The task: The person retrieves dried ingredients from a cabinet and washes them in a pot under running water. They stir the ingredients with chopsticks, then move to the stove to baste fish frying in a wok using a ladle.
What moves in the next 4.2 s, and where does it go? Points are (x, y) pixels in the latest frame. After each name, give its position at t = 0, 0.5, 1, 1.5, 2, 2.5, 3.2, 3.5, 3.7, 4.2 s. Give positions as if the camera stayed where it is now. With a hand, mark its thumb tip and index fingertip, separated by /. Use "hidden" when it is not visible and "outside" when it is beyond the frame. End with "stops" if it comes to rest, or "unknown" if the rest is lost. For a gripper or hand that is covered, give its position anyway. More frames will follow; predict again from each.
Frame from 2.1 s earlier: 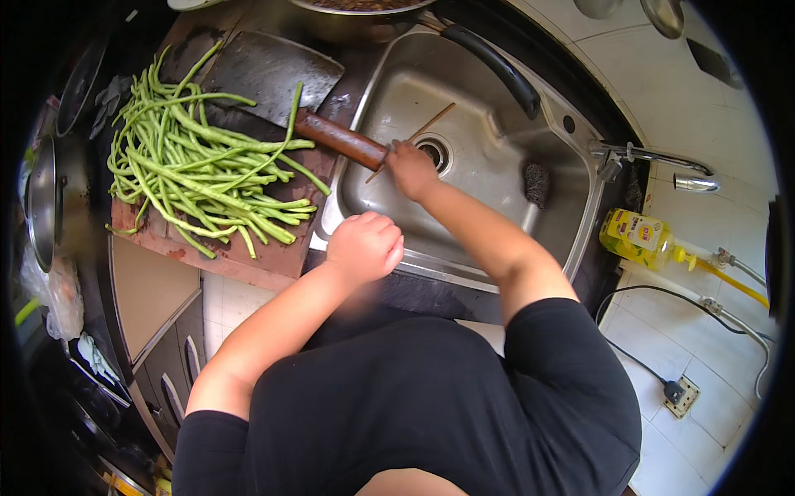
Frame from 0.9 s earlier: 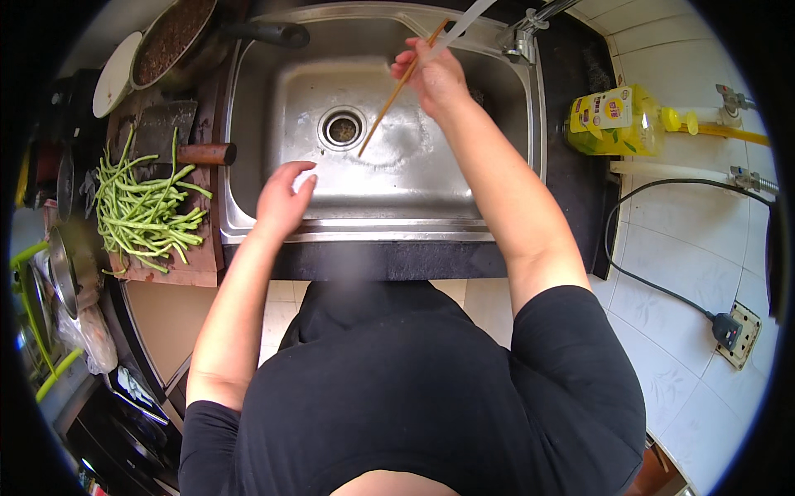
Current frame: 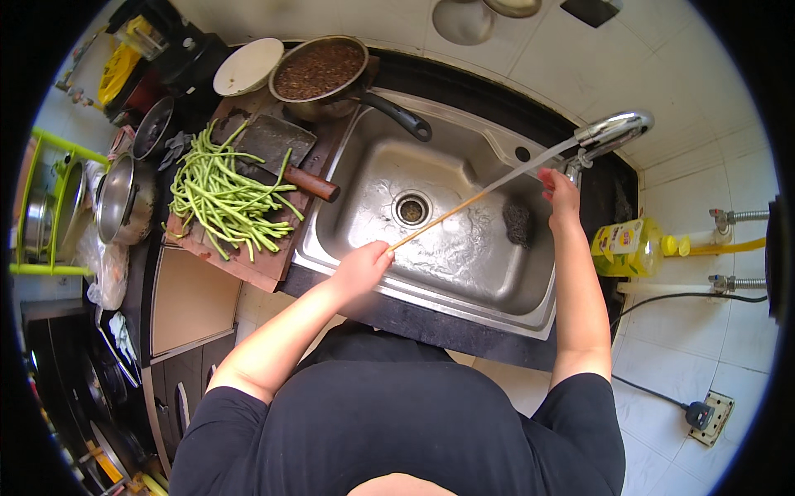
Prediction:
long wooden chopstick: (441, 218) (414, 251) (490, 225) (331, 81) (328, 46) (283, 44) (375, 27) (394, 58) (383, 54) (344, 56)
left hand: (391, 255)/(387, 262) (381, 281)/(376, 280) (260, 241)/(265, 233) (222, 227)/(213, 207) (218, 231)/(214, 213) stops
right hand: (553, 170)/(543, 169) (408, 268)/(402, 252) (461, 220)/(462, 220) (330, 80)/(333, 77) (327, 42)/(331, 44) (272, 44)/(283, 46) (380, 11)/(382, 19) (394, 48)/(392, 55) (387, 44)/(382, 52) (343, 52)/(342, 56)

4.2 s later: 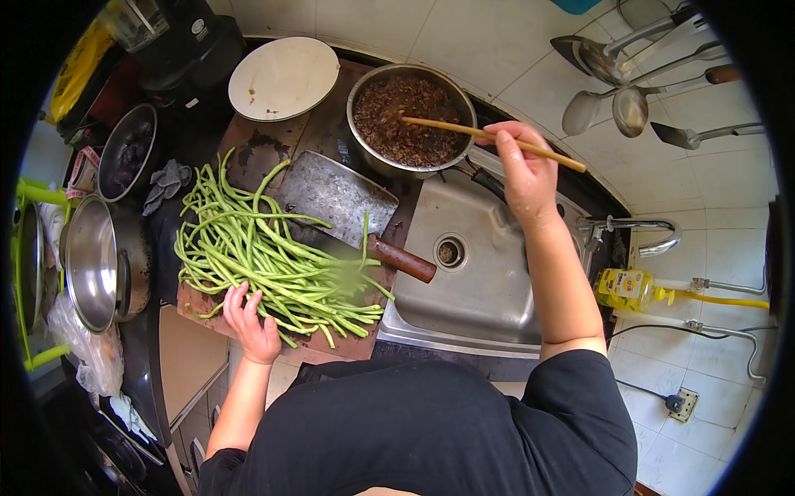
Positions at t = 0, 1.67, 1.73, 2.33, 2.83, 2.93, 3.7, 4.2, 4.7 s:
long wooden chopstick: (493, 138) (500, 125) (497, 123) (500, 137) (506, 136) (491, 147) (489, 145) (507, 129) (519, 134)
right hand: (497, 134)/(487, 134) (512, 122)/(499, 123) (515, 118)/(501, 118) (520, 133)/(508, 132) (505, 131)/(499, 130) (486, 142)/(482, 143) (492, 133)/(484, 138) (509, 122)/(500, 122) (520, 130)/(512, 128)

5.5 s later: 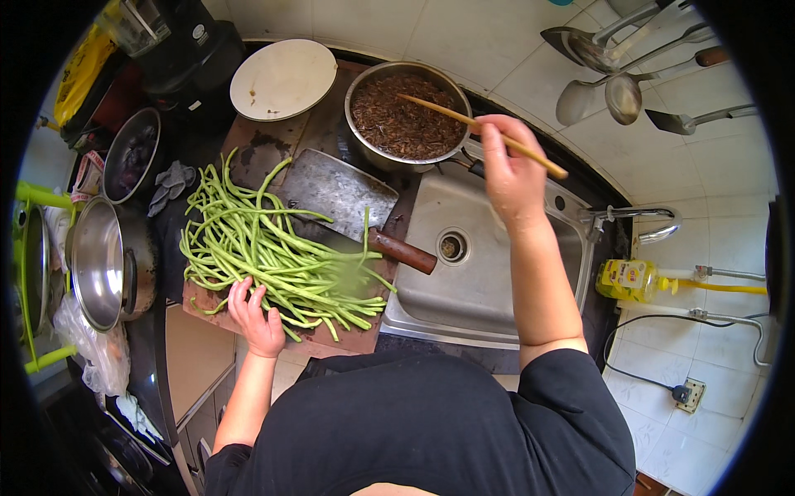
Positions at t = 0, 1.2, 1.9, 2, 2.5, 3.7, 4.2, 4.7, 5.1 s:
long wooden chopstick: (482, 129) (494, 243) (580, 324) (584, 321) (591, 320) stops
left hand: (276, 308)/(261, 286) (271, 301)/(258, 279) (279, 315)/(263, 293) (324, 329)/(311, 308) (424, 380)/(424, 368) outside outside outside outside
right hand: (481, 129)/(478, 126) (492, 254)/(490, 243) (567, 340)/(574, 325) (575, 340)/(581, 324) (587, 335)/(579, 321) (277, 455)/(265, 456) (234, 451)/(226, 449) (173, 458)/(171, 458) (169, 467)/(168, 465)

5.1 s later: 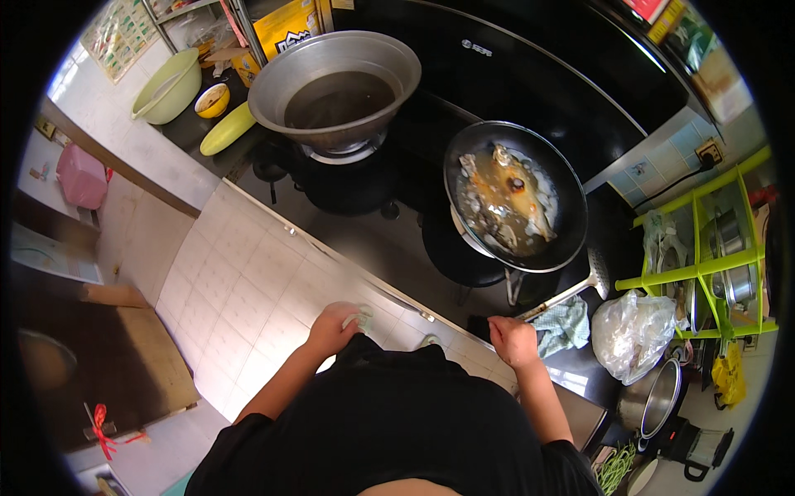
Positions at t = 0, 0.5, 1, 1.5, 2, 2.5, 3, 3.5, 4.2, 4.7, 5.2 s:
long-handled steel ladle: hidden hidden hidden hidden hidden hidden hidden hidden outside (635, 371) (589, 253)
left hand: (357, 323)/(359, 312) (357, 274)/(361, 275) (442, 398)/(445, 398) outside outside outside outside outside (396, 474)/(401, 469) (377, 424)/(382, 420) (393, 348)/(399, 342)
right hand: (493, 326)/(492, 321) (460, 369)/(461, 365) outside outside outside outside unknown

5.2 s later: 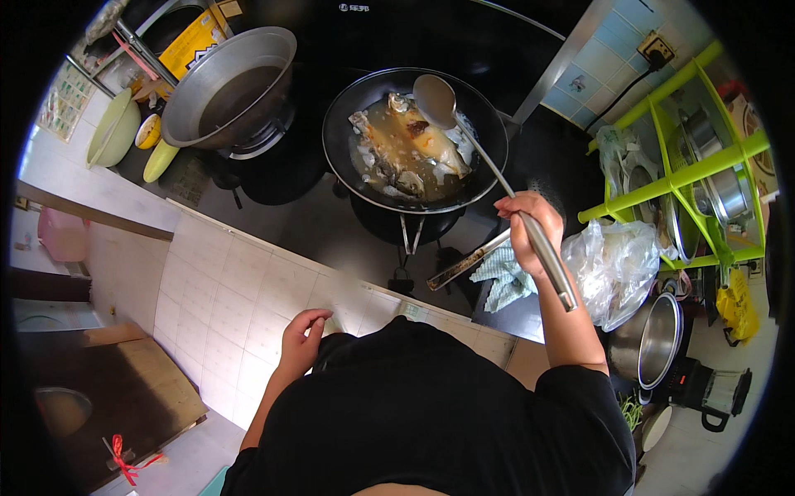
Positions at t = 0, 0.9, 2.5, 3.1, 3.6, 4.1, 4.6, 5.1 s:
long-handled steel ladle: (493, 171) (449, 170) (430, 204) (442, 207) (431, 221) (428, 212) (444, 211) (442, 223)
left hand: (322, 320)/(328, 313) (283, 258)/(292, 256) unknown
right hand: (512, 213)/(509, 205) (496, 217)/(488, 211) (463, 301)/(455, 280) (476, 326)/(475, 307) (470, 307)/(459, 291) (483, 315)/(479, 296) (493, 292)/(481, 277) (509, 315)/(499, 298)

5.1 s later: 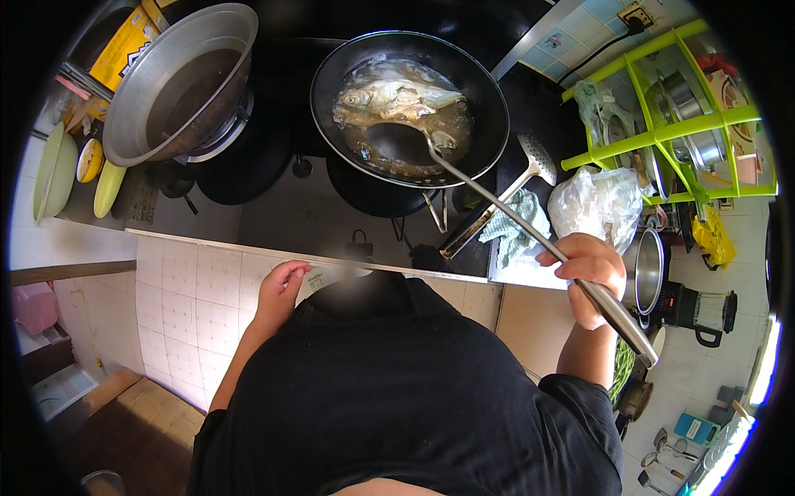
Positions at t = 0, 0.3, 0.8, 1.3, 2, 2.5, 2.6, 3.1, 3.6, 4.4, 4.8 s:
long-handled steel ladle: (501, 206) (489, 207) (507, 186) (542, 142) (555, 165) (566, 165) (565, 166) (564, 159) (517, 190) (504, 180) (507, 170)
right hand: (569, 283)/(563, 271) (530, 275)/(527, 263) (558, 261)/(551, 247) (577, 240)/(579, 222) (588, 253)/(587, 240) (616, 247)/(610, 231) (614, 240)/(607, 225) (602, 248)/(597, 231) (550, 281)/(547, 272) (540, 241)/(530, 232) (532, 238)/(522, 224)

